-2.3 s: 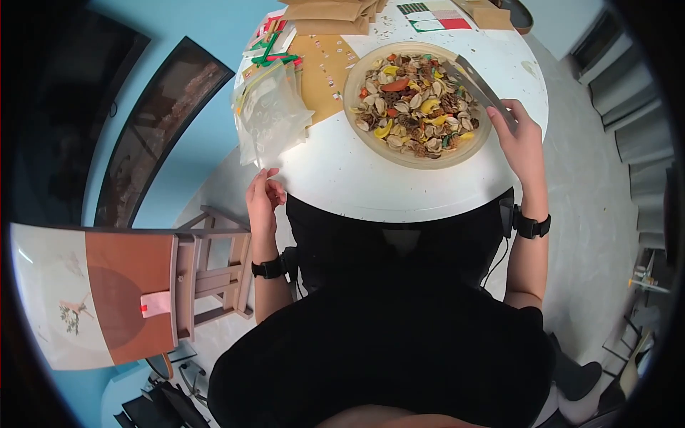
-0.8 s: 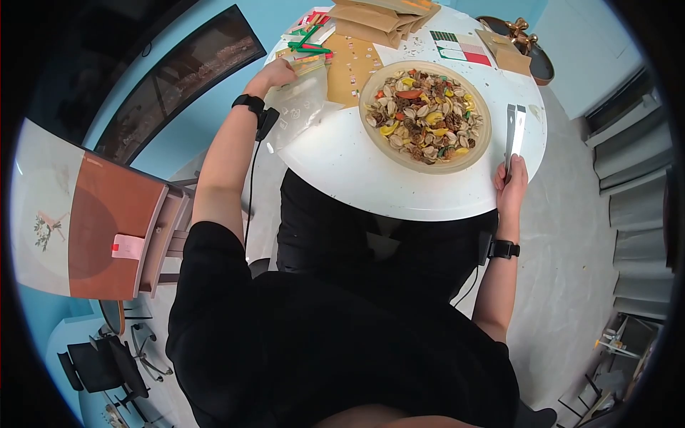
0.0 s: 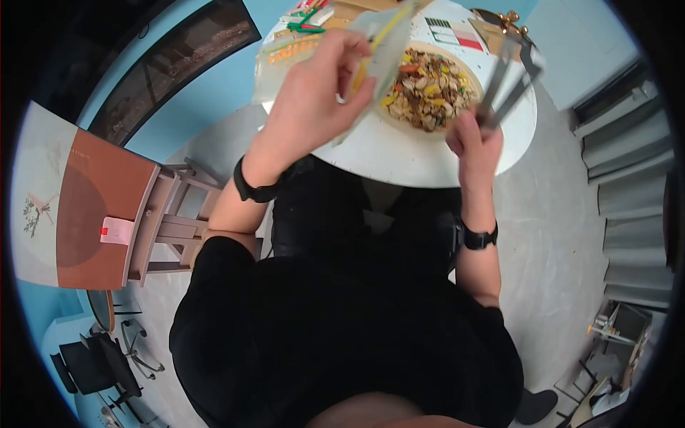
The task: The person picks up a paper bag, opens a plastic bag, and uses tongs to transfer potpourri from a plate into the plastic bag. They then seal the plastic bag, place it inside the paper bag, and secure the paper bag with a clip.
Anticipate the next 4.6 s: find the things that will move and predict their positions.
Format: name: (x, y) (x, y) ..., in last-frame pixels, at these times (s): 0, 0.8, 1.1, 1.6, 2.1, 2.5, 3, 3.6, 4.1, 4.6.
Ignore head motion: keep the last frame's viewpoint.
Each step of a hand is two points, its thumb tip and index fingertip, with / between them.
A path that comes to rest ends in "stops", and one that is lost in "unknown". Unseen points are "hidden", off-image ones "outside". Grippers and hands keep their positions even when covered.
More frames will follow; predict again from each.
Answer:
metal tongs: (505, 83) (487, 121) (460, 74) (466, 25) (470, 70) (460, 76) (459, 74) (417, 75) (408, 80) (456, 52)
clear zip bag with green and yellow seal: (377, 59) (375, 119) (400, 116) (320, 30) (343, 57) (362, 64) (369, 67) (375, 67) (381, 72) (341, 36)
left hand: (371, 82)/(362, 56) (321, 112)/(332, 84) (370, 115)/(393, 90) outside (346, 29)/(332, 35) (369, 34)/(365, 39) (374, 37)/(371, 41) (374, 37)/(373, 36) (378, 46)/(379, 39) (323, 10)/(317, 12)
right hand: (457, 110)/(461, 117) (418, 156)/(445, 155) (419, 123)/(441, 116) (475, 46)/(464, 64) (476, 79)/(481, 79) (465, 83)/(474, 81) (466, 80)/(473, 84) (424, 87)/(431, 76) (415, 92)/(419, 78) (461, 61)/(469, 57)

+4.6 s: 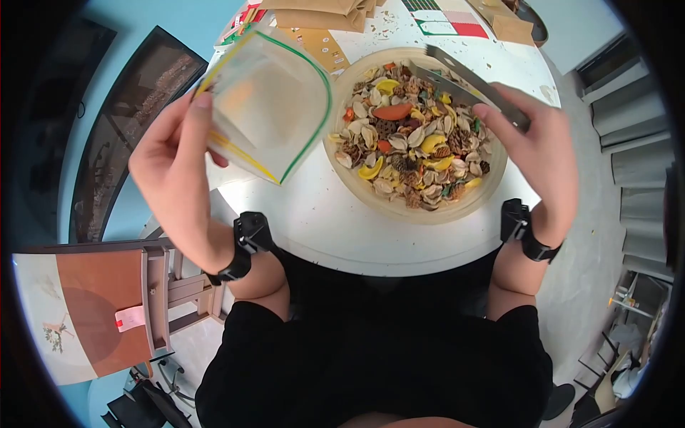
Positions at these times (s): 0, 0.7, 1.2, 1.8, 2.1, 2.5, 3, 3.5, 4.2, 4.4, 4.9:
metal tongs: (472, 89) (454, 104) (450, 112) (428, 106) (467, 85) (508, 131) (503, 158) (470, 114) (456, 175) (453, 170) (428, 120)
clear zip bag with green and yellow seal: (265, 107) (335, 112) (342, 114) (344, 116) (338, 113) (331, 111) (336, 111) (345, 120) (329, 114) (331, 114) (352, 125)
brown pine cone: (461, 143) (461, 143) (461, 143) (461, 143) (461, 143) (461, 143) (461, 143) (410, 78) hidden hidden hidden
left hand: (204, 95)/(205, 89) (316, 78)/(310, 83) (323, 79)/(316, 85) (327, 82)/(322, 86) (310, 77)/(311, 82) (301, 75)/(301, 81) (308, 75)/(307, 80) (320, 81)/(321, 84) (289, 71)/(289, 76) (293, 72)/(295, 77) (316, 78)/(316, 79)
right hand: (484, 112)/(493, 93) (470, 120)/(476, 110) (465, 129)/(473, 111) (448, 133)/(455, 105) (482, 117)/(486, 105) (525, 145)/(529, 152) (519, 175)/(526, 158) (496, 146)/(502, 116) (478, 190)/(476, 165) (472, 182)/(472, 163) (460, 147)/(461, 116)

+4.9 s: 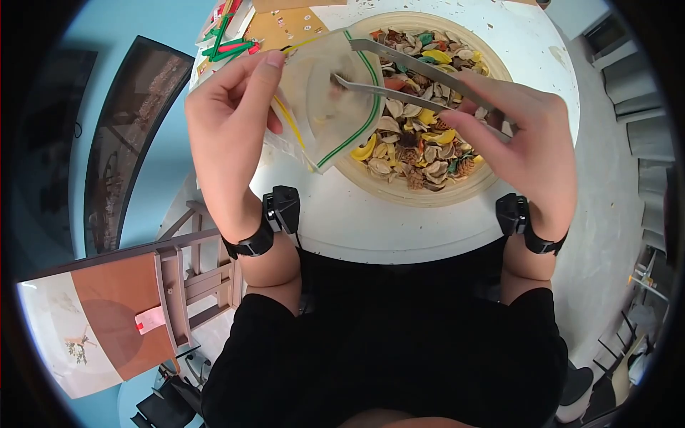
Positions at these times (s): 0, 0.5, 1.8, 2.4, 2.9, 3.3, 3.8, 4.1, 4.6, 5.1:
metal tongs: (417, 86) (485, 75) (478, 59) (477, 42) (414, 84) (514, 67) (496, 78) (495, 64) (412, 84) (507, 61)
clear zip bag with green and yellow seal: (326, 102) (314, 94) (321, 94) (322, 92) (321, 91) (317, 91) (319, 91) (321, 91) stops
left hand: (274, 56)/(279, 57) (257, 53)/(266, 59) (272, 52)/(278, 57) (272, 51)/(280, 58) (269, 48)/(278, 56) (264, 50)/(272, 56) unknown
right hand: (462, 115)/(459, 77) (500, 94)/(507, 81) (485, 72)/(497, 65) (499, 64)/(499, 56) (447, 111)/(446, 83) (529, 79)/(531, 92) (511, 88)/(515, 89) (516, 80)/(514, 78) (446, 112)/(445, 80) (520, 75)/(529, 81)

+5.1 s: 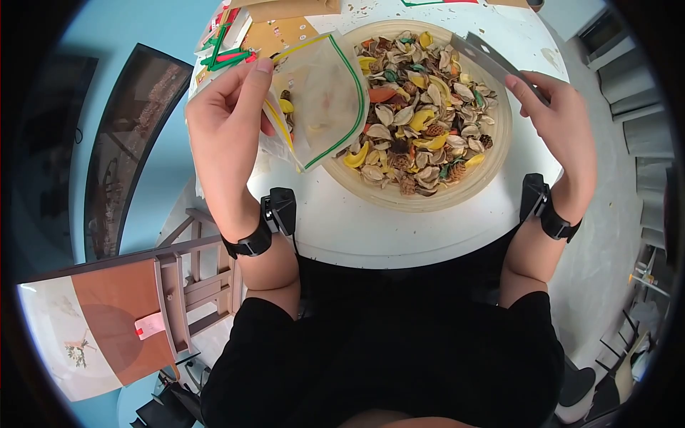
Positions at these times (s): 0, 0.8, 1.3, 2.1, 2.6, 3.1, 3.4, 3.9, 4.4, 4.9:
metal tongs: (496, 65) (485, 68) (497, 72) (501, 88) (485, 76) (487, 101) (475, 82) (418, 79) (426, 73) (408, 74)
clear zip bag with green and yellow seal: (317, 102) (316, 102) (315, 102) (321, 101) (317, 101) (314, 106) (314, 105) (307, 110) (186, 128) (257, 123)
right hand: (508, 79)/(519, 85) (503, 84)/(504, 85) (511, 94)/(516, 90) (523, 111)/(525, 103) (502, 96)/(504, 84) (505, 114)/(508, 104) (500, 104)/(500, 89) (448, 103)/(452, 77) (442, 91)/(454, 79) (420, 86)/(432, 81)

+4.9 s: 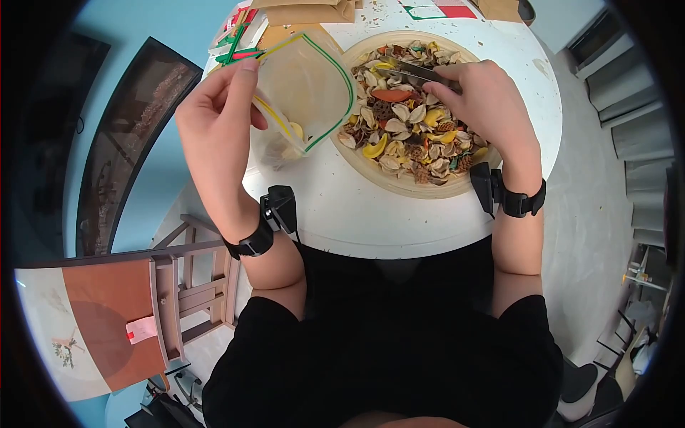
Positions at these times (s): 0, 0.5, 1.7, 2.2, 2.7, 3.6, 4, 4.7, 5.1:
metal tongs: (424, 75) (450, 51) (471, 84) (425, 92) (478, 73) (471, 78) (479, 67) (490, 86) (481, 91)
clear zip bag with green and yellow seal: (295, 102) (314, 95) (333, 90) stops
left hand: (250, 63)/(257, 66) (276, 53)/(279, 59) (294, 47)/(295, 51) stops
right hand: (435, 85)/(444, 82) (467, 71)/(468, 55) (488, 95)/(491, 92) (460, 106)/(459, 84) (491, 81)/(497, 89) (485, 87)/(489, 88) (498, 79)/(496, 82) (501, 93)/(507, 105) (493, 97)/(499, 106)

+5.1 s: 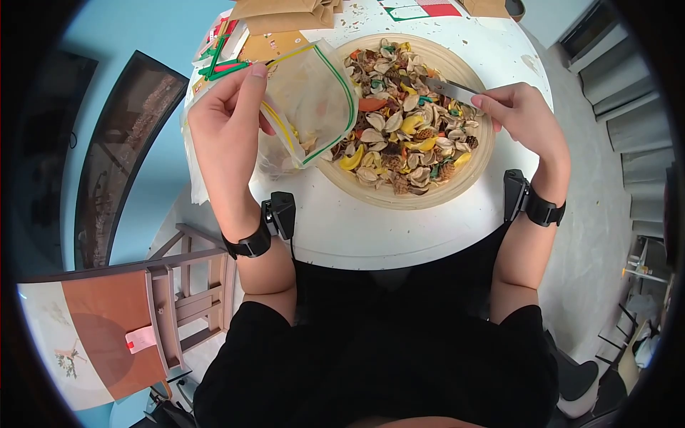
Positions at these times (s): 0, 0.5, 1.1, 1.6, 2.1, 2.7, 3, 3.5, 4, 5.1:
metal tongs: (462, 93) (422, 78) (386, 95) (455, 74) (450, 85) (429, 66) (419, 71) (442, 98) (457, 101) (445, 73)
right hand: (475, 99)/(482, 107) (447, 95)/(442, 85) (413, 107)/(413, 95) (467, 80)/(476, 88) (459, 93)/(468, 92) (450, 89)/(447, 75) (443, 101)/(440, 80) (459, 110)/(466, 96) (469, 110)/(482, 114) (463, 86)/(474, 90)

